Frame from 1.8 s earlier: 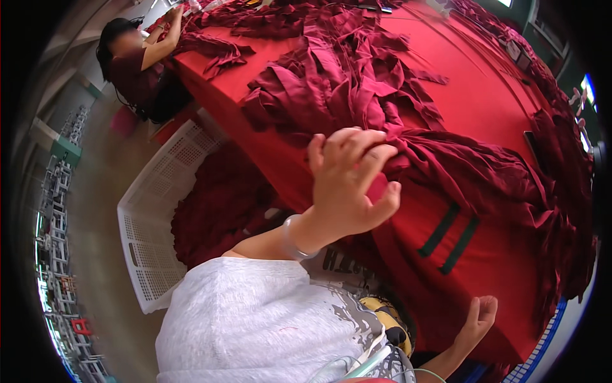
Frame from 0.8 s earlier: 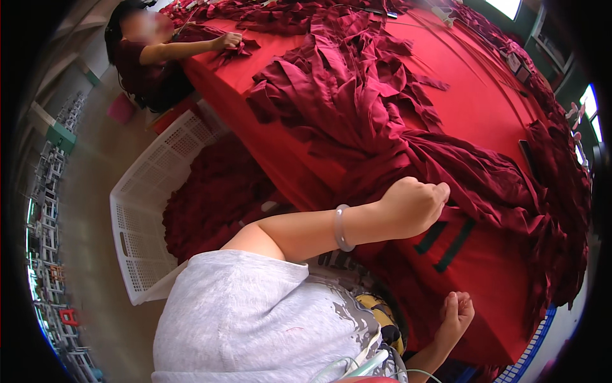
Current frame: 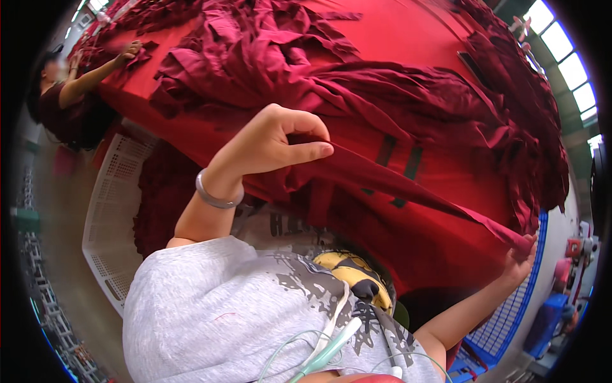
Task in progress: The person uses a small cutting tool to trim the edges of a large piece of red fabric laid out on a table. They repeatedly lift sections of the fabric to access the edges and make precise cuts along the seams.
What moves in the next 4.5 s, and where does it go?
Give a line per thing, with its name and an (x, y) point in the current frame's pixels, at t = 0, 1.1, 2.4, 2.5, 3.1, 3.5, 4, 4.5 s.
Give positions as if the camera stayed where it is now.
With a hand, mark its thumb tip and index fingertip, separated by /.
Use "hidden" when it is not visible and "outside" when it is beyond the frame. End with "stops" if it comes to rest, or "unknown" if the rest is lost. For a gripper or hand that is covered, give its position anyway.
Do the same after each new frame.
orange-handled seam ripper: hidden (537, 276) hidden hidden hidden (424, 192) (401, 192) (432, 172)
burgundy fabric strip: (382, 179) (394, 176) (398, 195) (397, 194) (395, 192) (412, 193) (415, 195) (408, 190)
left hand: (330, 151)/(323, 148) (246, 95)/(245, 100) (321, 144)/(320, 131) (322, 142)/(321, 131) (340, 171)/(355, 162) (366, 198)/(389, 173) (371, 201)/(394, 181) (370, 202)/(395, 181)
right hand: (533, 247)/(535, 235) (540, 272)/(541, 270) (519, 263)/(520, 261) (519, 263)/(520, 261) (524, 246)/(522, 250) (422, 216)/(432, 194) (394, 216)/(406, 196) (416, 196)/(429, 178)

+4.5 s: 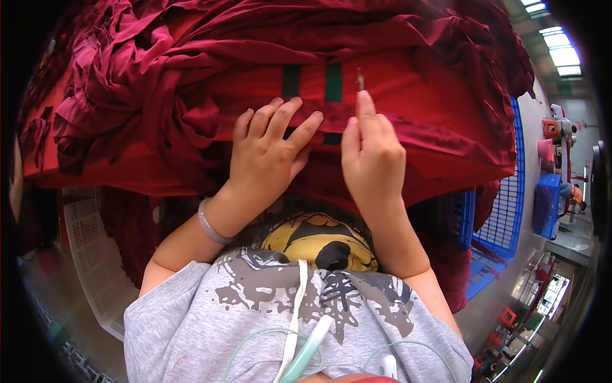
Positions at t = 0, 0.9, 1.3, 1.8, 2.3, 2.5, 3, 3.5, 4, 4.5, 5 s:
orange-handled seam ripper: (361, 88) (315, 115) (318, 122) (323, 125) (326, 123) (346, 81) (321, 105) (413, 142) (406, 166) (350, 125) (377, 128)
burgundy fabric strip: (339, 119) (347, 119) (345, 118) (345, 119) (345, 120) (333, 116) (314, 120) (336, 154) hidden hidden hidden
burgundy fabric strip: hidden hidden hidden hidden hidden hidden hidden hidden hidden (315, 110) (300, 139)
left hand: (301, 149)/(318, 115) (293, 144)/(306, 116) (294, 144)/(306, 115) (295, 148)/(308, 117) (295, 150)/(313, 120) (295, 151)/(313, 121) (292, 148)/(291, 125) (281, 146)/(268, 150) (273, 72)/(278, 48) (287, 155)/(279, 136) (246, 208)/(227, 196)
right hand: (351, 123)/(360, 96) (323, 148)/(326, 117) (324, 154)/(323, 126) (333, 154)/(329, 126) (333, 152)/(335, 123) (345, 114)/(350, 83) (317, 105)/(317, 104) (377, 130)/(358, 136) (380, 155)/(370, 163) (331, 126)/(308, 124) (362, 134)/(354, 136)

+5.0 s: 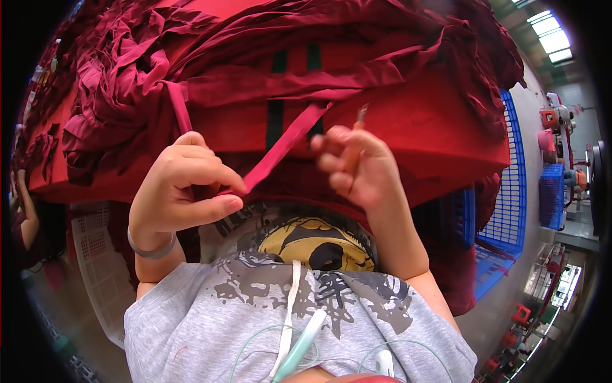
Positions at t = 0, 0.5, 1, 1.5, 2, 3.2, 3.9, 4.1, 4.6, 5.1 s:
orange-handled seam ripper: (358, 129) (351, 143) (513, 216) (530, 224) hidden (326, 133) (330, 116) (343, 121) (299, 130) (306, 129)
burgundy fabric strip: (285, 144) (285, 176) (362, 127) (356, 182) (341, 139) (343, 135) (325, 134) (329, 134) (335, 132) (336, 133)
left hand: (239, 207)/(222, 196) (191, 280)/(200, 270) (256, 115)/(242, 103) (242, 137)/(219, 132) (200, 118)/(191, 117) (290, 166)/(293, 129) (292, 163)/(306, 130) (292, 163)/(302, 128) (286, 158)/(293, 132) (285, 163)/(299, 133)
right hand: (345, 136)/(337, 139) (350, 151)/(333, 115) (519, 199)/(520, 185) (529, 208)/(527, 211) (511, 148)/(507, 147) (333, 168)/(331, 143) (335, 140)/(336, 118) (340, 144)/(345, 115) (312, 158)/(310, 133) (318, 157)/(316, 131)

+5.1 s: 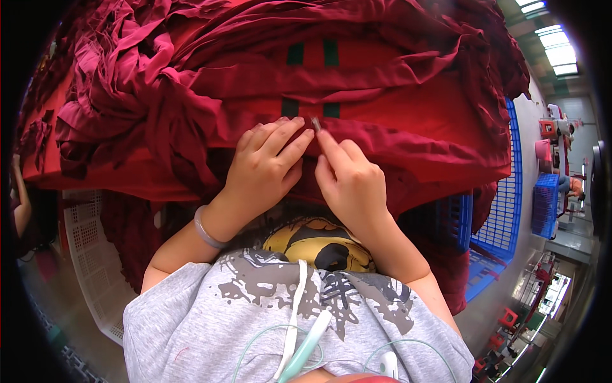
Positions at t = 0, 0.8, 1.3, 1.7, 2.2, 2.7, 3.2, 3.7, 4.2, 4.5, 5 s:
orange-handled seam ripper: (318, 128) (324, 114) (336, 155) (437, 146) (412, 183) (423, 146) (521, 176) (520, 203) (502, 192) (480, 180) (377, 138)
burgundy fabric strip: (344, 132) (316, 131) (319, 158) (318, 189) hidden hidden hidden hidden hidden hidden hidden
burgundy fabric strip: (333, 79) (333, 79) (333, 79) (333, 79) (335, 74) (355, 137) (358, 140) (361, 154) (369, 146) (362, 140) (315, 138)
left hand: (293, 162)/(310, 132) (295, 164)/(303, 130) (300, 165)/(297, 158) (160, 125)/(148, 115) (299, 84)/(303, 63) (281, 180)/(287, 168) (243, 126)/(226, 125) (290, 125)/(266, 118) (249, 105)/(231, 111) (242, 108)/(227, 109) (290, 155)/(299, 128)
right hand: (328, 158)/(328, 132) (330, 126)/(333, 121) (335, 143)/(339, 143) (420, 139)/(415, 144) (390, 164)/(399, 185) (455, 121)/(427, 92) (521, 158)/(519, 151) (523, 185)/(521, 183) (515, 169)/(519, 171) (497, 162)/(499, 161) (351, 142)/(336, 133)

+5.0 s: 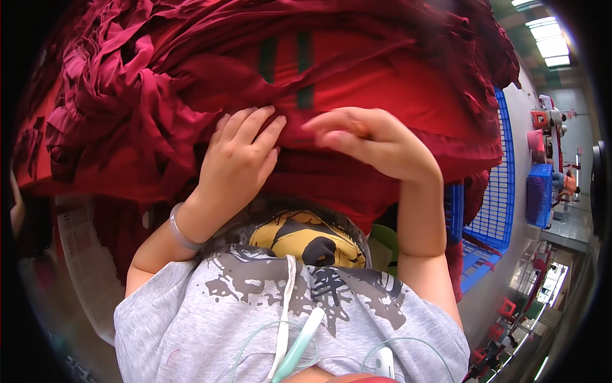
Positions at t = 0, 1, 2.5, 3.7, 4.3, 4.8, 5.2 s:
orange-handled seam ripper: (358, 126) (308, 124) (303, 124) (339, 77) (408, 168) (369, 164) (479, 125)
burgundy fabric strip: (296, 131) (331, 126) (331, 124) (322, 122) hidden hidden hidden
burgundy fabric strip: hidden (313, 67) (313, 67) (313, 67) (313, 67) (320, 121) (317, 119)
left hand: (271, 148)/(279, 120) (280, 155)/(300, 121) (276, 156)/(292, 123) (271, 150)/(289, 123) (192, 79)/(200, 51) (270, 158)/(265, 145) (159, 147)/(145, 158)
right hand: (330, 131)/(315, 124) (320, 157)/(314, 133) (312, 151)/(309, 128) (326, 88)/(329, 87) (378, 140)/(391, 169) (349, 149)/(318, 144) (491, 113)/(487, 108)

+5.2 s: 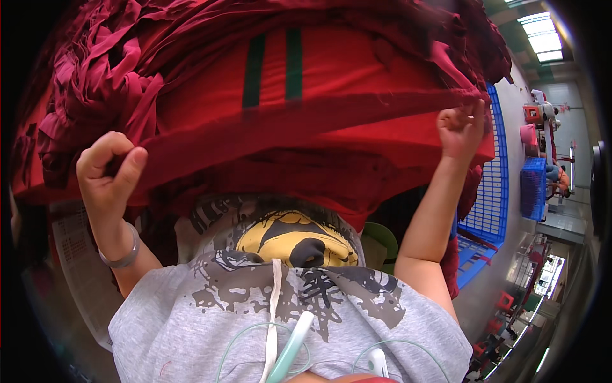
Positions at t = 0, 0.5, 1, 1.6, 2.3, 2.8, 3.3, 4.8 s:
orange-handled seam ripper: (469, 119) (473, 119) hidden hidden (432, 93) (288, 121) (286, 129) (283, 98)
burgundy fabric strip: (301, 117) (308, 125) (307, 99) (326, 128) (324, 125) (321, 124) (321, 122) (284, 119)
left hand: (144, 151)/(132, 162) (179, 116)/(165, 118) (154, 118)/(139, 121) (213, 115)/(198, 113) (251, 153)/(264, 120) (263, 157)/(278, 123) (264, 158)/(269, 118) (260, 158)/(278, 128)
right hand: (480, 106)/(476, 100) (465, 107)/(459, 111) (490, 98)/(490, 103) (492, 138)/(493, 142) (429, 117)/(435, 97) (297, 151)/(297, 128) (299, 158)/(294, 137) (291, 107)/(292, 99)

